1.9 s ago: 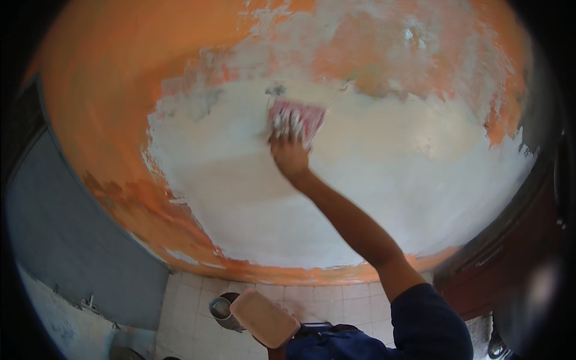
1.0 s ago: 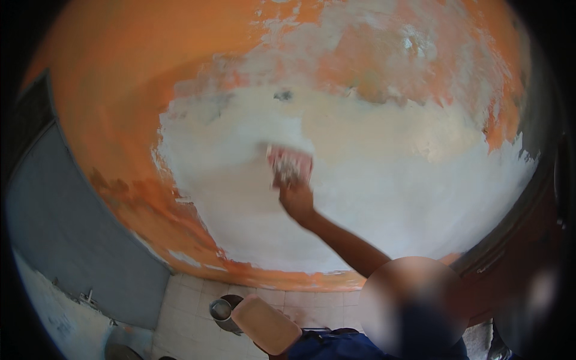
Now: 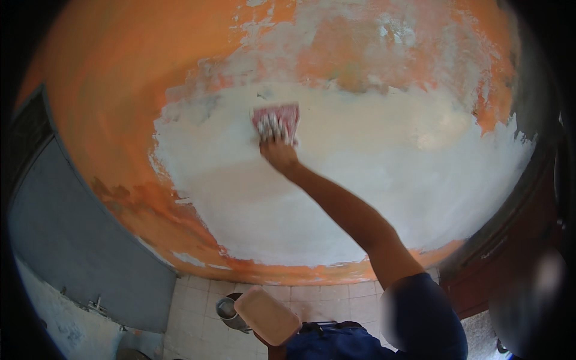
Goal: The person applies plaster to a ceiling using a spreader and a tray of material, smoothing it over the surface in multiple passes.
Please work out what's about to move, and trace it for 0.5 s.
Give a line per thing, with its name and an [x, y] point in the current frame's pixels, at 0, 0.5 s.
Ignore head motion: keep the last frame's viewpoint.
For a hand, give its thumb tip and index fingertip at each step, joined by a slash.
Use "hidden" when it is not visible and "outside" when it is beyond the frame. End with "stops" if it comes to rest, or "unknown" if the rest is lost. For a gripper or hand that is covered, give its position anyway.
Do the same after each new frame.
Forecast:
red plaster spreader: [276, 122] [292, 95]
right hand: [267, 143]/[264, 124] [274, 120]/[275, 99]

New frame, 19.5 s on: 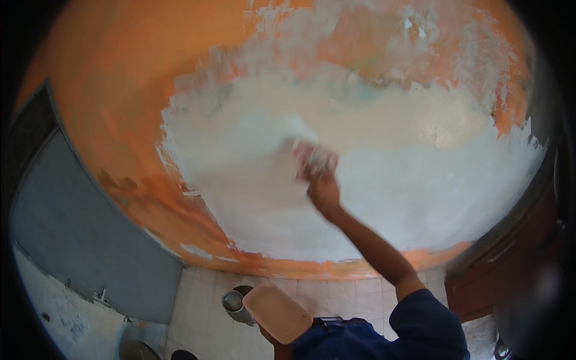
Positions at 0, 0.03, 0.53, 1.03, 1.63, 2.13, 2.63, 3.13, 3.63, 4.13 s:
red plaster spreader: [315, 161] [324, 145] [304, 206] [301, 100] [313, 256] [377, 272] [406, 274] [410, 272] [396, 280] [380, 289]
rectangular plastic plaster tray: [277, 313] [277, 314] [277, 311] [274, 312] [272, 318] [319, 304] [348, 301] [360, 297] [372, 292] [369, 298]
left hand: [258, 322]/[269, 310] [259, 323]/[269, 311] [259, 319]/[268, 308] [257, 312]/[267, 300] [258, 303]/[267, 289] [306, 314]/[315, 302] [336, 314]/[343, 305] [348, 292]/[352, 284] [344, 285]/[362, 276] [341, 289]/[360, 281]
right hand: [314, 183]/[309, 164] [321, 170]/[316, 148] [307, 215]/[299, 197] [293, 122]/[293, 100] [314, 265]/[306, 251] [388, 275]/[383, 271] [414, 279]/[408, 276] [414, 275]/[419, 260] [400, 284]/[405, 261] [387, 297]/[391, 273]

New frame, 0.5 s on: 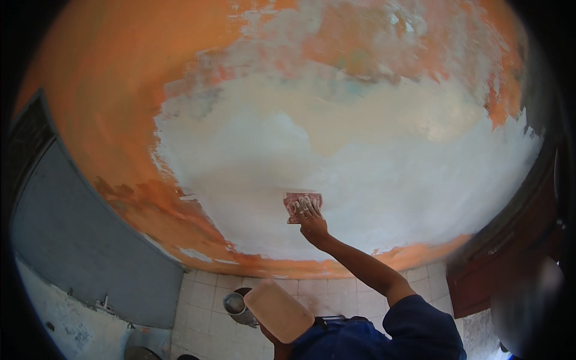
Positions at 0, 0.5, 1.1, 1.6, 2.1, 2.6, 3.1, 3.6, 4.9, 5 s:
red plaster spreader: [302, 206] [295, 100] [314, 255] [377, 270] [406, 272] [409, 270] [395, 278] [380, 287] [375, 292] [376, 294]
rectangular plastic plaster tray: [279, 310] [276, 312] [273, 318] [320, 304] [349, 300] [360, 295] [372, 291] [369, 297] [367, 305] [367, 304]
left hand: [261, 319]/[269, 308] [258, 312]/[268, 300] [259, 303]/[268, 289] [306, 313]/[316, 301] [336, 313]/[344, 304] [348, 290]/[352, 283] [344, 284]/[362, 275] [341, 288]/[360, 279] [342, 292]/[354, 285] [343, 291]/[356, 284]
right hand: [306, 215]/[297, 197] [288, 122]/[288, 100] [314, 264]/[306, 250] [387, 273]/[382, 269] [413, 277]/[408, 274] [413, 273]/[418, 257] [399, 282]/[404, 259] [386, 296]/[390, 271] [380, 303]/[383, 275] [384, 303]/[386, 274]

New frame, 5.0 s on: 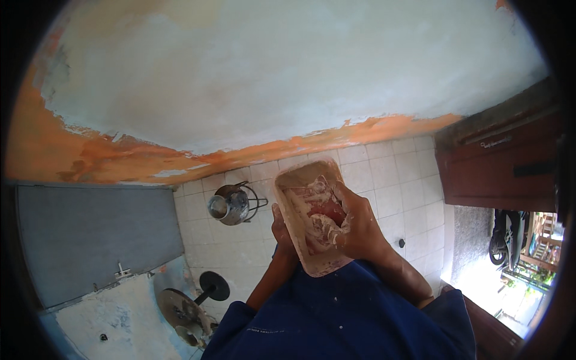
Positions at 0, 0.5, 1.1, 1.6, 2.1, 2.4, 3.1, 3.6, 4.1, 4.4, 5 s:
red plaster spreader: [316, 212] [322, 214] [311, 221] [306, 212] [295, 225] [306, 212] [300, 218] [309, 212] [302, 216] [292, 221] [300, 213]
rectangular plastic plaster tray: [316, 217] [319, 218] hidden hidden [298, 220] [301, 219] [308, 217] [306, 219] hidden hidden hidden
right hand: [330, 225]/[329, 182] [337, 224]/[335, 184] [327, 248]/[325, 197] [314, 236]/[316, 190] [307, 252]/[301, 204] [317, 244]/[313, 194] [311, 237]/[312, 194] [324, 219]/[320, 185] [318, 240]/[315, 193] [308, 249]/[305, 199] [313, 244]/[310, 194]

